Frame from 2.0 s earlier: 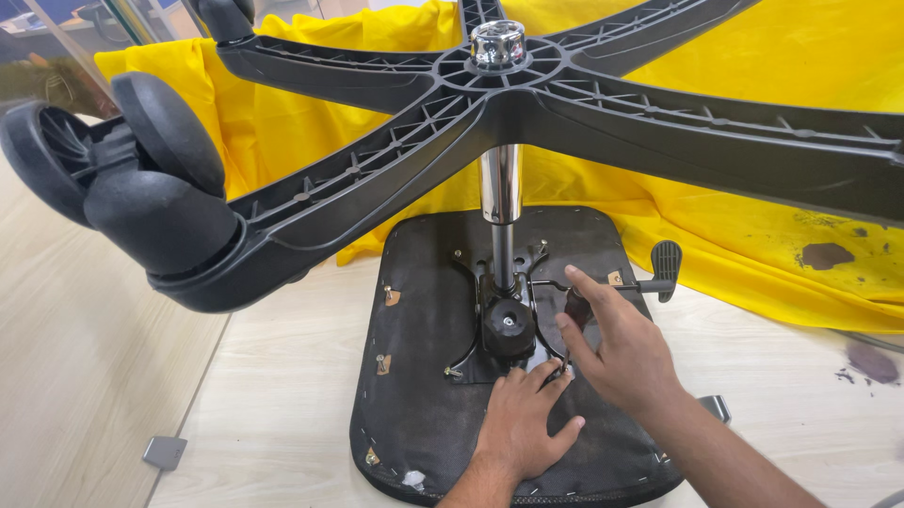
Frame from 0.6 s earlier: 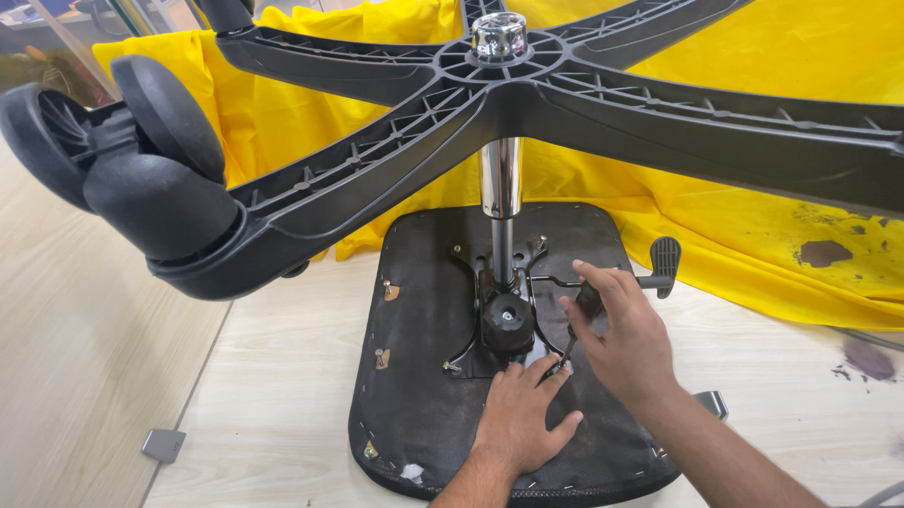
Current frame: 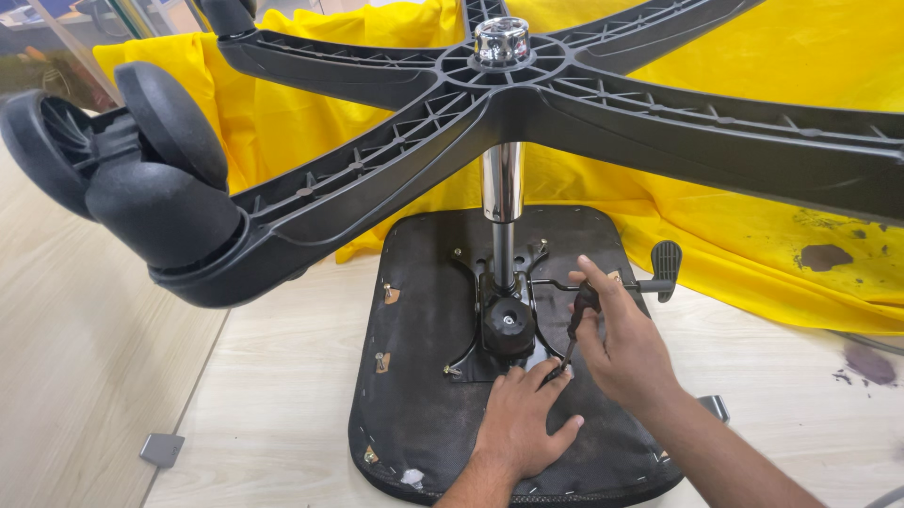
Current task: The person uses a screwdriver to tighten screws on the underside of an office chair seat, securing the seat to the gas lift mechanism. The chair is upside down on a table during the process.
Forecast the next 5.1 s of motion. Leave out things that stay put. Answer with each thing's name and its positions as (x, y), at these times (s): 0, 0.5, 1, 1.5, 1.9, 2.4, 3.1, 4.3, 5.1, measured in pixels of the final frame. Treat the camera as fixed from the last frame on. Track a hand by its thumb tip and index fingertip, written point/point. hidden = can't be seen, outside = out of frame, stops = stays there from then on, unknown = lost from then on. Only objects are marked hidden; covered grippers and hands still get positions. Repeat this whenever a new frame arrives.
right hand: (582, 316)/(584, 261) (564, 312)/(575, 269) (563, 313)/(579, 271) (578, 315)/(583, 260) (575, 313)/(581, 260) (562, 323)/(576, 269) (569, 316)/(579, 265) stops

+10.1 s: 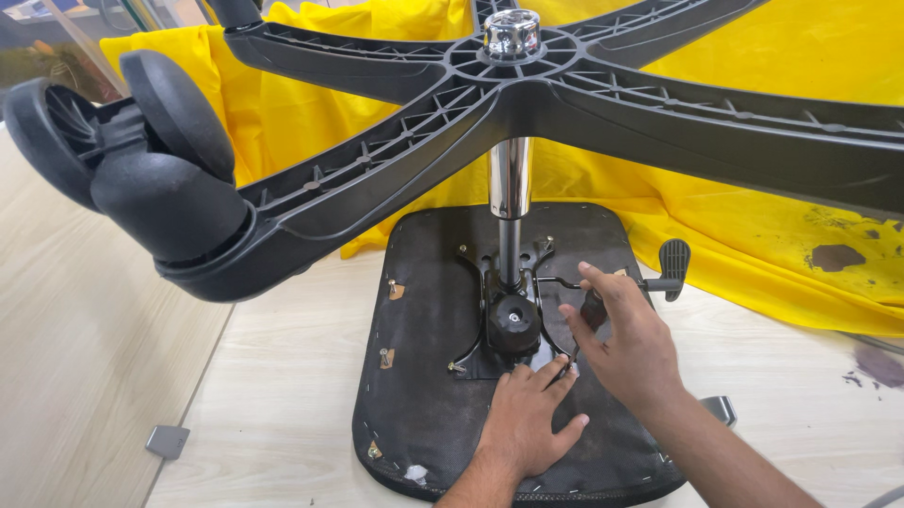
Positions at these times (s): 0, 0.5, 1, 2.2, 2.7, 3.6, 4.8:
dark-handled screwdriver: (588, 320) (586, 314) (584, 318) (585, 324) (582, 324) (577, 337) (604, 329)
right hand: (567, 315)/(585, 263) (585, 308)/(586, 259) (570, 310)/(569, 267) (571, 322)/(575, 278) (584, 326)/(586, 271) (564, 330)/(588, 281) (586, 319)/(601, 284)

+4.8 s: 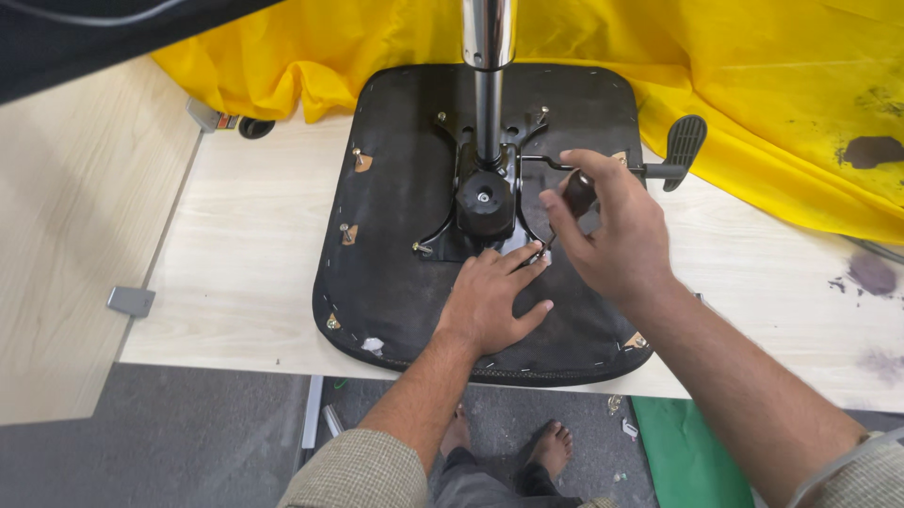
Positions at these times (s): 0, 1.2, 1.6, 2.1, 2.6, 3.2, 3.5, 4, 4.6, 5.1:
dark-handled screwdriver: (571, 207) (557, 201) (554, 199) (561, 200) (558, 203) (552, 201) (549, 204) (553, 202) (551, 200) (539, 216)
right hand: (551, 198)/(570, 153) (544, 203)/(563, 141) (547, 195)/(558, 137) (555, 202)/(566, 138) (560, 207)/(566, 145) (546, 206)/(563, 139) (539, 209)/(558, 144) (551, 201)/(557, 138) (543, 200)/(557, 138) (547, 218)/(539, 167)

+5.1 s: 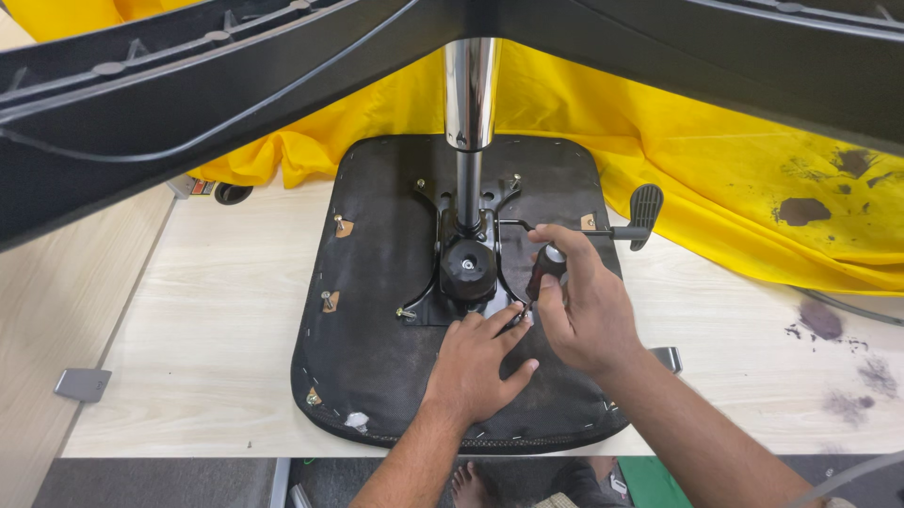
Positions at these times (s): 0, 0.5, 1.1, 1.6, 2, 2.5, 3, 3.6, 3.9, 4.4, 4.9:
dark-handled screwdriver: (541, 278) (547, 261) (556, 264) (547, 265) (544, 269) (539, 263) (535, 266) (540, 269) stops
right hand: (549, 280)/(545, 232) (541, 265)/(565, 205) (561, 261)/(562, 204) (539, 266)/(563, 206) (532, 269)/(548, 211) (531, 267)/(546, 208) (524, 265)/(550, 205) (537, 270)/(543, 208) (537, 265)/(548, 206) (528, 273)/(550, 210) (541, 267)/(551, 221)

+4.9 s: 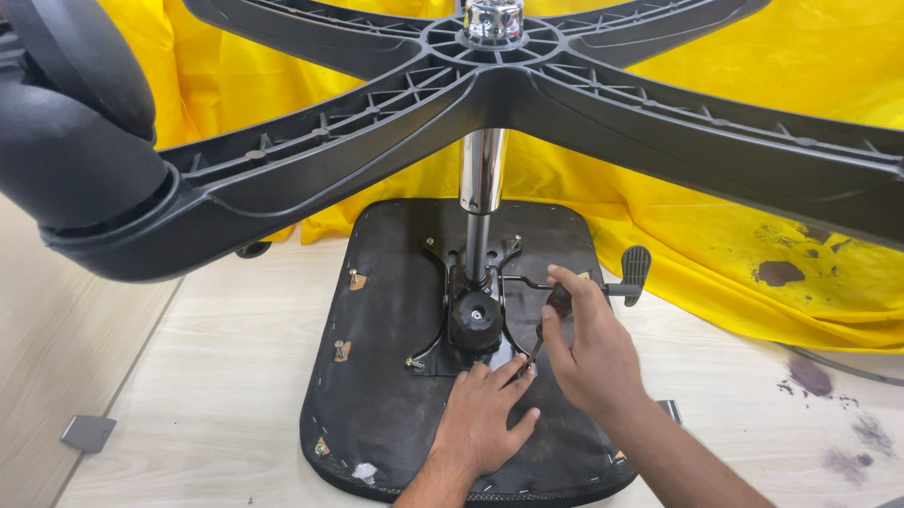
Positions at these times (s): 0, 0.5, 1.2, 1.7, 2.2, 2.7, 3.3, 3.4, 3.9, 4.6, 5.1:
right hand: (548, 314)/(556, 272) (539, 321)/(555, 266) (543, 314)/(542, 263) (530, 316)/(539, 265) (541, 311)/(544, 257) (533, 316)/(549, 257) (544, 302)/(547, 246) (533, 306)/(549, 250) (534, 313)/(544, 260) stops

